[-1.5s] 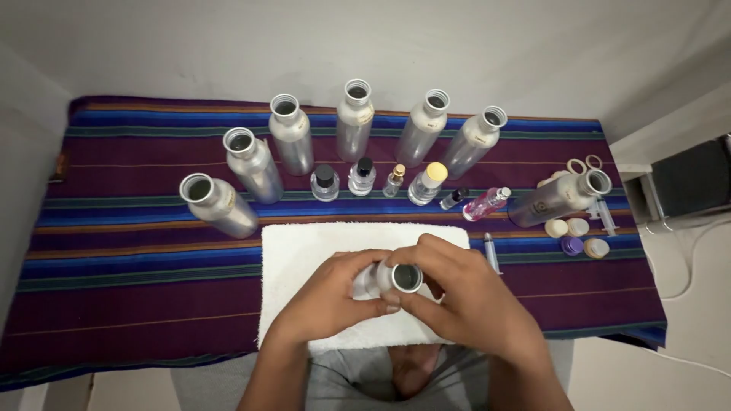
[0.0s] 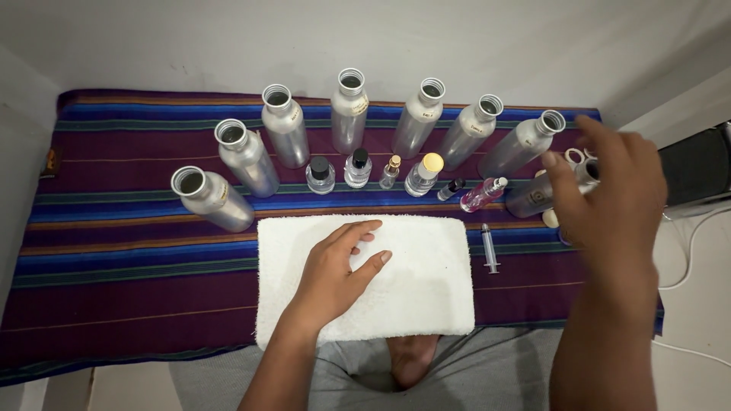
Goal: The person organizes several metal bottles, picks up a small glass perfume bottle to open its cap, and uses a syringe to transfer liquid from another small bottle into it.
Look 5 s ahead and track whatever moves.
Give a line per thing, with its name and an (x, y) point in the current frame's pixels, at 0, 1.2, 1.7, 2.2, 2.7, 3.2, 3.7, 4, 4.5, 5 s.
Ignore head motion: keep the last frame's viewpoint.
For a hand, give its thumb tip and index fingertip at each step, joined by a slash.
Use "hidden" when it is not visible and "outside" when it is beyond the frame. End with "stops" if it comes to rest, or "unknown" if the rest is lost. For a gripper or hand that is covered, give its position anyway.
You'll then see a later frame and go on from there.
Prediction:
ribbed glass perfume bottle: (358, 172) (368, 188) (380, 264) (379, 270) (380, 274) (379, 273) (373, 270) (370, 267) (371, 267) (359, 258)
narrow black spray cap: (360, 156) (358, 186) (386, 254) (407, 264) (407, 269) (408, 267) (467, 271) (452, 269) (446, 267) (446, 267)
aluminum bottle: (467, 134) (467, 134) (467, 134) (467, 134) (467, 134) (467, 134) (467, 134) (467, 134) (467, 134) (501, 134)
left hand: (386, 254)/(380, 226) (364, 193)/(357, 174) (393, 276)/(383, 244) (389, 283)/(388, 252) (391, 283)/(391, 258) (396, 283)/(390, 254) (391, 278)/(380, 249) (391, 273)/(370, 248) (386, 279)/(378, 249) (375, 267)/(363, 236)
right hand: (550, 157)/(580, 121) (406, 271)/(403, 253) (404, 273)/(400, 253) (422, 261)/(401, 252) (409, 263)/(399, 259) (402, 284)/(405, 245) (463, 272)/(469, 258) (448, 271)/(468, 244) (469, 112)/(495, 75) (517, 126)/(545, 102)

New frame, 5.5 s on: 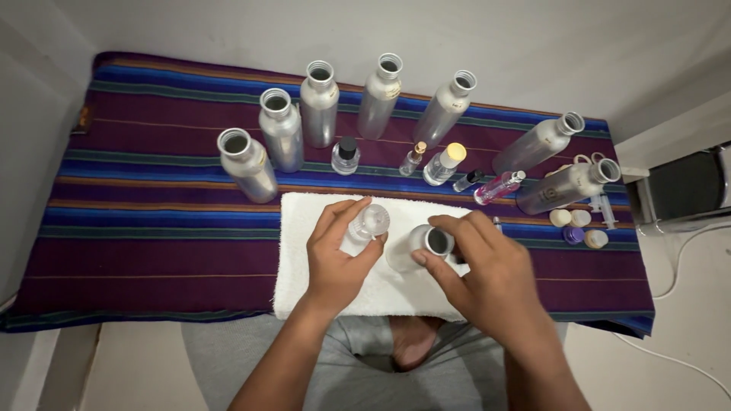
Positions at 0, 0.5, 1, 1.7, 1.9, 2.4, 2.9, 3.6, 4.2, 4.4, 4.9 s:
ribbed glass perfume bottle: (365, 226) (388, 231) (404, 233) (428, 207) (436, 203) (437, 203) (433, 204) stops
left hand: (381, 233)/(370, 200) (392, 241)/(386, 206) (408, 248)/(416, 208) (446, 226)/(440, 163) (454, 214)/(457, 180) (461, 214)/(461, 179) (456, 214)/(452, 177) (455, 212)/(452, 182) (456, 212)/(452, 184) (456, 213)/(453, 185) (458, 222)/(457, 186)
right hand: (416, 253)/(432, 226) (392, 272)/(436, 215) (395, 267)/(429, 215) (394, 267)/(431, 214) (394, 259)/(421, 210) (387, 263)/(412, 219) (389, 262)/(413, 223) (392, 263)/(409, 220) (392, 261)/(406, 221) (392, 262)/(404, 225) (387, 263)/(406, 230)

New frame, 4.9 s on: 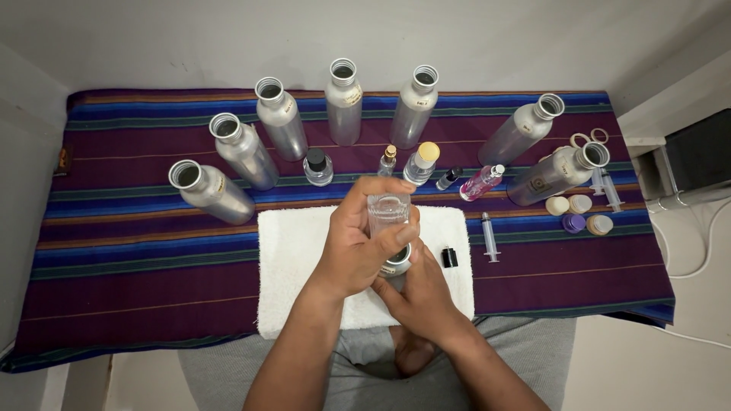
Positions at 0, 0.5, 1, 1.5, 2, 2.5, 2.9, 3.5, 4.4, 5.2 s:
ribbed glass perfume bottle: (389, 218) (393, 234) (395, 243) (391, 237) (374, 213) (356, 216) (317, 216) (353, 244) (370, 255) (393, 274)
narrow black spray cap: (449, 257) (449, 257) (449, 257) (449, 257) (449, 257) (449, 257) (449, 257) (498, 271) (498, 281) (444, 281)
aluminum bottle: (394, 263) (392, 274) (386, 265) (380, 256) (388, 255) (389, 252) (393, 248) stops
left hand: (417, 231)/(415, 191) (420, 260)/(417, 213) (421, 265)/(418, 234) (422, 256)/(417, 222) (394, 228)/(377, 186) (370, 209)/(362, 192) (290, 209)/(314, 177) (347, 264)/(343, 210) (372, 278)/(363, 221) (404, 305)/(389, 251)
right hand: (364, 273)/(381, 237) (362, 272)/(384, 259) (371, 270)/(377, 255) (371, 265)/(377, 247) (363, 267)/(395, 210) (369, 271)/(401, 212) (433, 269)/(456, 233) (517, 286)/(513, 253) (515, 296)/(507, 261) (443, 298)/(453, 267)

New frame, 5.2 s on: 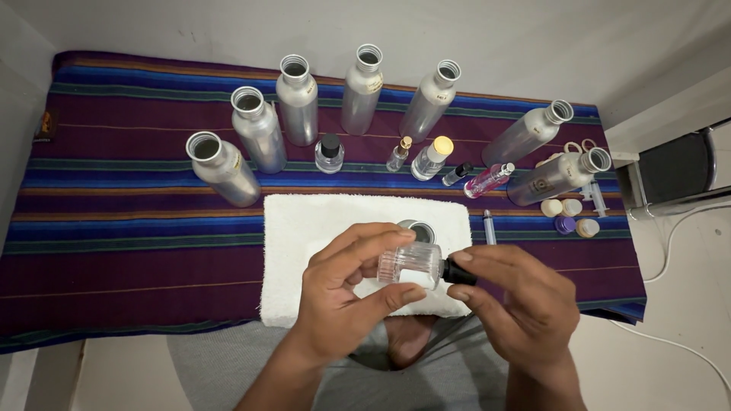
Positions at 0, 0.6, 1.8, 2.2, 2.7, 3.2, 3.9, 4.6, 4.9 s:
ribbed glass perfume bottle: (409, 264) (398, 267) (401, 295) (352, 175) (366, 166) (364, 156) stops
narrow black spray cap: (459, 273) (449, 281) (441, 304) (357, 167) (372, 153) (367, 142) stops
aluminum bottle: (415, 235) (415, 235) (415, 235) (415, 235) (415, 235) (415, 235) (415, 233) (482, 109) (470, 114)
left hand: (420, 294)/(409, 241) (403, 296)/(390, 245) (402, 304)/(401, 269) (365, 186)/(347, 156) (378, 173)/(361, 147) (377, 166)/(357, 141) (389, 193)/(373, 202) stops
right hand: (454, 290)/(465, 260) (473, 323)/(499, 235) (443, 327)/(445, 289) (494, 269)/(502, 240) (453, 288)/(454, 268) (439, 292)/(439, 274) (417, 238)/(431, 212) (491, 82)/(513, 67) (478, 99)/(497, 60)

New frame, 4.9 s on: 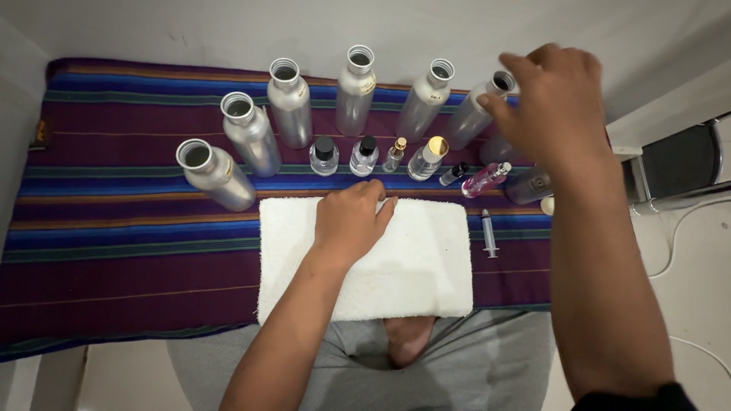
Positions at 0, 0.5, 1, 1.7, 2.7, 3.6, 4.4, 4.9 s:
round glass perfume bottle: (323, 160) (323, 160) (323, 160) (327, 155) (446, 248) (451, 249) (453, 253) (455, 274)
wide black spray cap: (323, 146) (323, 146) (323, 146) (328, 141) (453, 245) (458, 241) (474, 252) (482, 273)
aluminum bottle: (355, 92) (355, 92) (355, 92) (355, 92) (355, 92) (416, 79) (397, 251) (397, 237)
left hand: (392, 199)/(374, 205) (392, 245)/(376, 211) (387, 256)/(365, 209) (340, 168)/(310, 156) (377, 218)/(375, 196) (430, 61)/outside (415, 274)/(377, 205) (409, 262)/(387, 208)
right hand: (485, 98)/(504, 58) (376, 264)/(388, 216) (396, 267)/(413, 220) (395, 267)/(415, 217) (434, 258)/(456, 221) (433, 256)/(465, 214) (444, 264)/(479, 229) (446, 290)/(483, 249)

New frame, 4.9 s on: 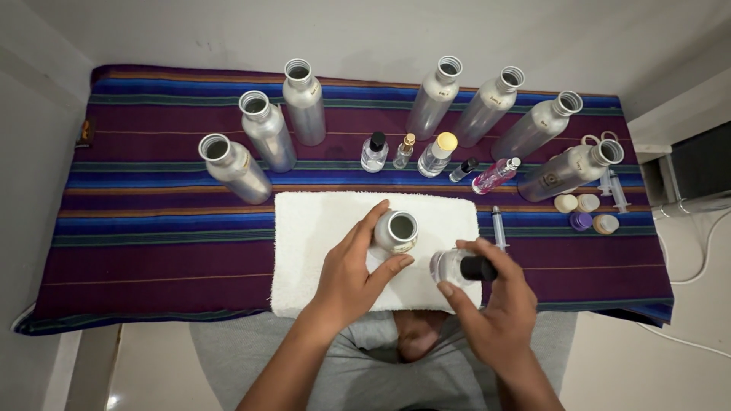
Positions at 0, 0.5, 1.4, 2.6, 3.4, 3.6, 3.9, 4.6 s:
round glass perfume bottle: (452, 268) (393, 308) (356, 283) (381, 198) (398, 186) stops
wide black spray cap: (479, 268) (431, 305) (542, 264) (448, 226) stops
left hand: (406, 256)/(387, 203) (386, 330)/(396, 284) (333, 293)/(363, 263) (392, 199)/(389, 170) (415, 186)/(424, 150) (420, 190)/(425, 164) (421, 192)/(424, 165) (413, 180)/(398, 122)
right hand: (444, 285)/(480, 244) (426, 352)/(426, 278) (529, 276)/(537, 249) (380, 254)/(412, 204) (380, 252)/(419, 201) (381, 255)/(420, 204) (380, 254)/(423, 203) (374, 246)/(422, 189)

